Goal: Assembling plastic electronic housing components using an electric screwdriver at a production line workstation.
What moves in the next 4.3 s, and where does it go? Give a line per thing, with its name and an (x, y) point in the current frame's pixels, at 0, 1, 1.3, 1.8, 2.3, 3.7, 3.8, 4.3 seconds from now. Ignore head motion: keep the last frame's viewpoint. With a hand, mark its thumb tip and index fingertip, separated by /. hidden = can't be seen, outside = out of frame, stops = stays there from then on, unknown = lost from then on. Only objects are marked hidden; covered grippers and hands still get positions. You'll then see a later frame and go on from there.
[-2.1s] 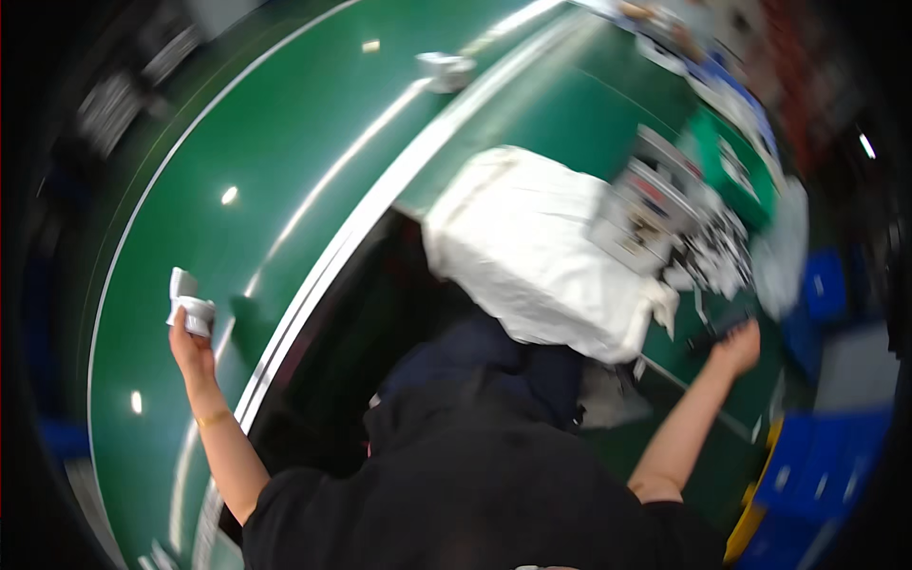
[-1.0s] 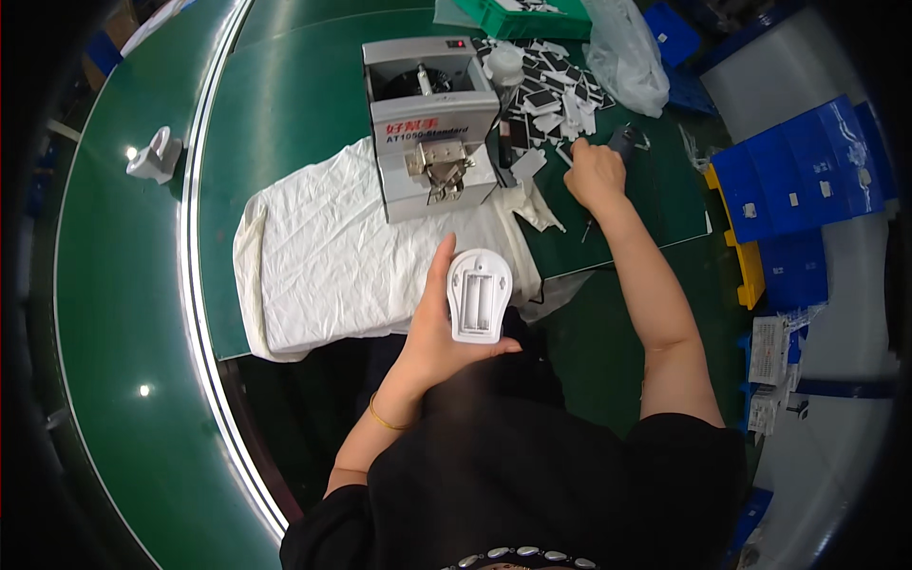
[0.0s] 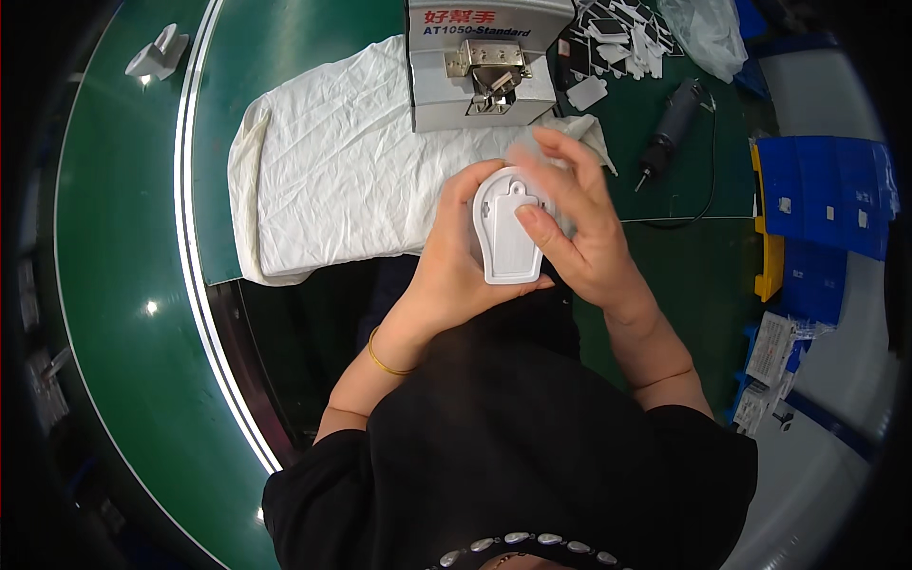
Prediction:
dark electric screwdriver: (671, 130) (670, 131) (670, 130) (665, 31) outside (689, 207) (691, 214) (684, 210)
left hand: (546, 293)/(497, 169) (521, 278)/(495, 175) (515, 274)/(527, 204) (521, 272)/(530, 202) (522, 270)/(536, 206) stops
right hand: (527, 215)/(523, 156) (663, 102)/(692, 99) (671, 104)/(679, 112) outside unknown

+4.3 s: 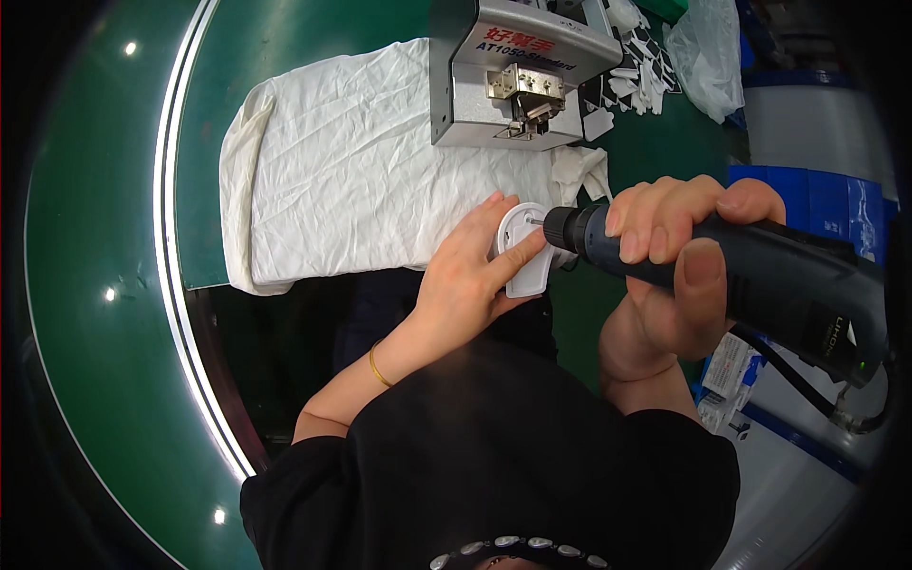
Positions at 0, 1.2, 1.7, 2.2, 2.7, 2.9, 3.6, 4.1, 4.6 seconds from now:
white toilet-shaped plastic housing: (524, 251) (518, 247) (519, 241) (512, 257) hidden (57, 194) hidden hidden hidden
dark electric screwdriver: (708, 266) (676, 153) (665, 152) stops
white battery cover: (526, 261) (521, 257) (505, 242) hidden hidden hidden hidden hidden hidden
left hand: (523, 289)/(544, 236) (520, 289)/(533, 219) (523, 292)/(466, 166) (419, 249)/(393, 176) (159, 153)/(137, 156) (137, 150)/(120, 171) (272, 53)/(224, 24) (280, 62)/(259, 37) (272, 61)/(257, 41)
right hand: (709, 260)/(731, 180) (668, 120)/(676, 124) (677, 131)/(684, 130) (479, 287)/(474, 212) (402, 238)/(397, 183) (395, 233)/(391, 205) (384, 234)/(382, 219) stops

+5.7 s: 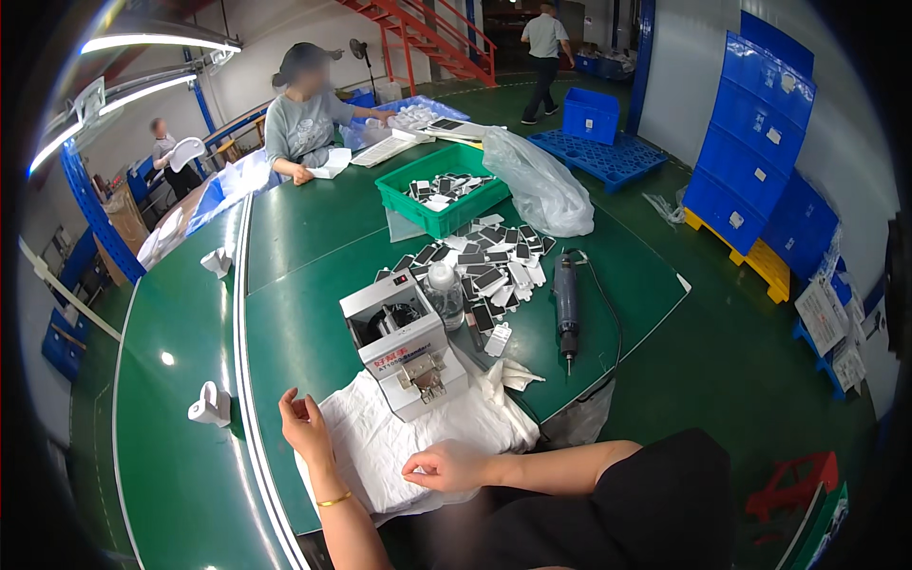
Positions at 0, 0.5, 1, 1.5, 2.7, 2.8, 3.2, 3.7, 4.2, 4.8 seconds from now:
left hand: (306, 398)/(294, 390) (305, 397)/(291, 389) (300, 391)/(305, 414) (290, 395)/(304, 423) (301, 390)/(317, 416) (302, 387)/(318, 413) (304, 376)/(324, 396) (303, 388)/(314, 402) unknown
right hand: (410, 479)/(409, 473) (408, 479)/(408, 473) (407, 479)/(408, 473) (405, 481)/(405, 475) (418, 472)/(417, 467) (419, 470)/(418, 465) (426, 458)/(424, 454) (423, 451)/(420, 448) (414, 471)/(415, 467) (416, 467)/(416, 462)

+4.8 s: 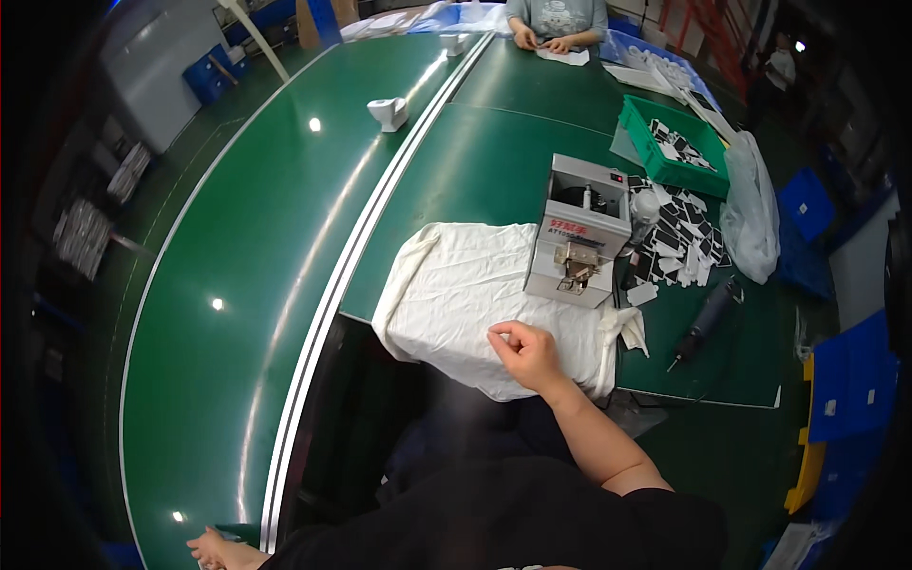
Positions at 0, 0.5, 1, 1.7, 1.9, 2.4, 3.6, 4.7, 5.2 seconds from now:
white toilet-shaped plastic housing: hidden hidden (304, 312) (533, 361) (539, 345) (547, 358) (544, 336) (545, 363) (544, 361)
white battery cover: (641, 294) (641, 294) (641, 294) (641, 294) (641, 294) (641, 294) (641, 294) (657, 279) (553, 371)
left hand: (201, 531)/(195, 551) (200, 512)/(188, 518) (266, 329)/(276, 327) (485, 321)/(512, 314) (559, 394)/(510, 292) (561, 415)/(527, 280) (548, 385)/(539, 294) (544, 402)/(546, 323) (546, 404)/(538, 309)
right hand: (489, 337)/(492, 334) (484, 337)/(487, 334) (481, 343)/(494, 314) (560, 389)/(549, 356) (546, 386)/(561, 358) (543, 407)/(548, 363) (609, 336)/(612, 319) (647, 286)/(656, 277) (554, 366)/(560, 347)

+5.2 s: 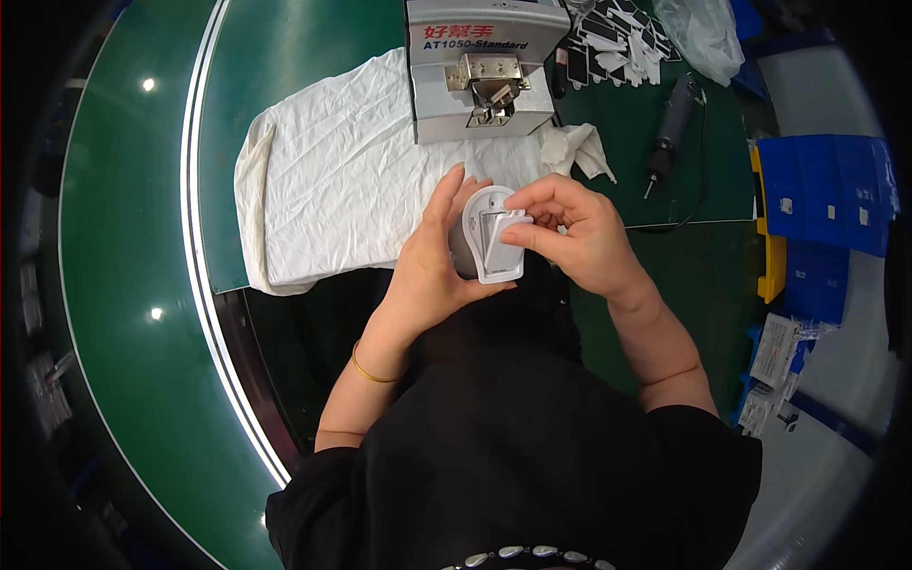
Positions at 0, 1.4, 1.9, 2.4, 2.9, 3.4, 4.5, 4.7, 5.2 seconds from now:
dark electric screwdriver: (673, 130) (673, 130) (673, 130) (673, 130) (673, 130) (676, 129) outside outside (708, 200)
white battery cover: (506, 242) (494, 259) (490, 244) (492, 242) (493, 242) (497, 245) (503, 242) stops
small white rag: (580, 148) (580, 148) (543, 221) (551, 237) (556, 228) (602, 148) stops
left hand: (510, 283)/(456, 165) (521, 298)/(471, 195) (507, 271)/(465, 176) (505, 271)/(464, 175) (508, 271)/(466, 173) (500, 272)/(490, 202) (508, 278)/(519, 224) stops
right hand: (507, 240)/(506, 209) (531, 215)/(529, 168) (556, 210)/(545, 187) (575, 237)/(551, 230) (582, 240)/(564, 234) (658, 114)/(689, 106) (557, 43)/outside (491, 27)/outside (584, 164)/(634, 59)

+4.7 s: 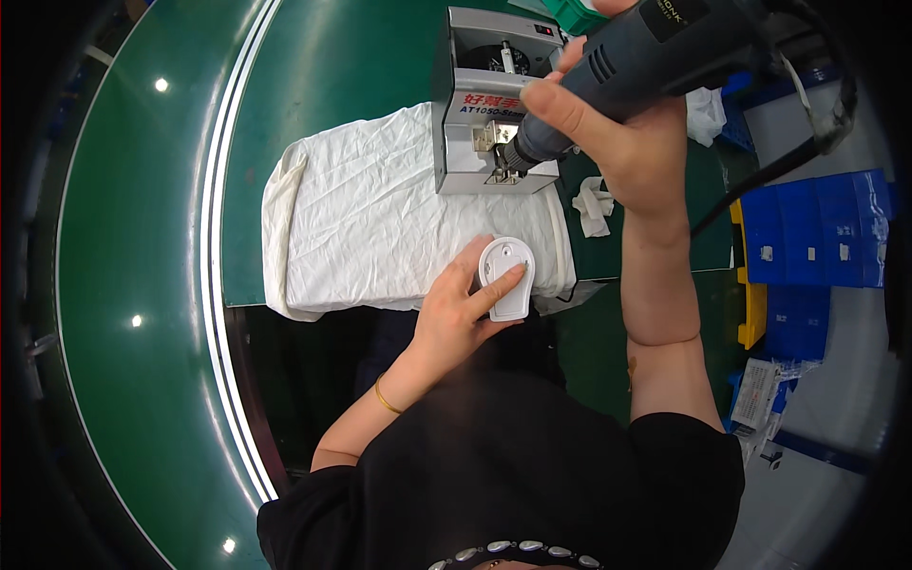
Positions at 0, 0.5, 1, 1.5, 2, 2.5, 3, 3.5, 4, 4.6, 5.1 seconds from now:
white toilet-shaped plastic housing: (506, 279) (506, 277) (507, 276) (508, 277) (506, 277) (519, 286) (510, 293) (201, 195) (155, 189) (152, 181) (152, 181)
dark electric screwdriver: (627, 68) (676, 239) (661, 236) (648, 233) (651, 204) (696, 178) (658, 182) (657, 189) (678, 200) stops
left hand: (508, 319)/(526, 269) (507, 317)/(525, 267) (508, 317)/(525, 268) (509, 317)/(525, 267) (508, 317)/(523, 266) (500, 310)/(512, 262) (472, 314)/(501, 294) (252, 207)/(221, 197) (202, 179)/(178, 193) outside outside
right hand: (531, 106)/(557, 67) (593, 219)/(634, 144) (591, 225)/(628, 156) (576, 221)/(612, 162) (565, 204)/(595, 144) (613, 166)/(632, 122) (647, 165)/(652, 164) (663, 164)/(681, 164) (621, 168)/(626, 153) (469, 267)/(461, 251) (434, 301)/(423, 279)

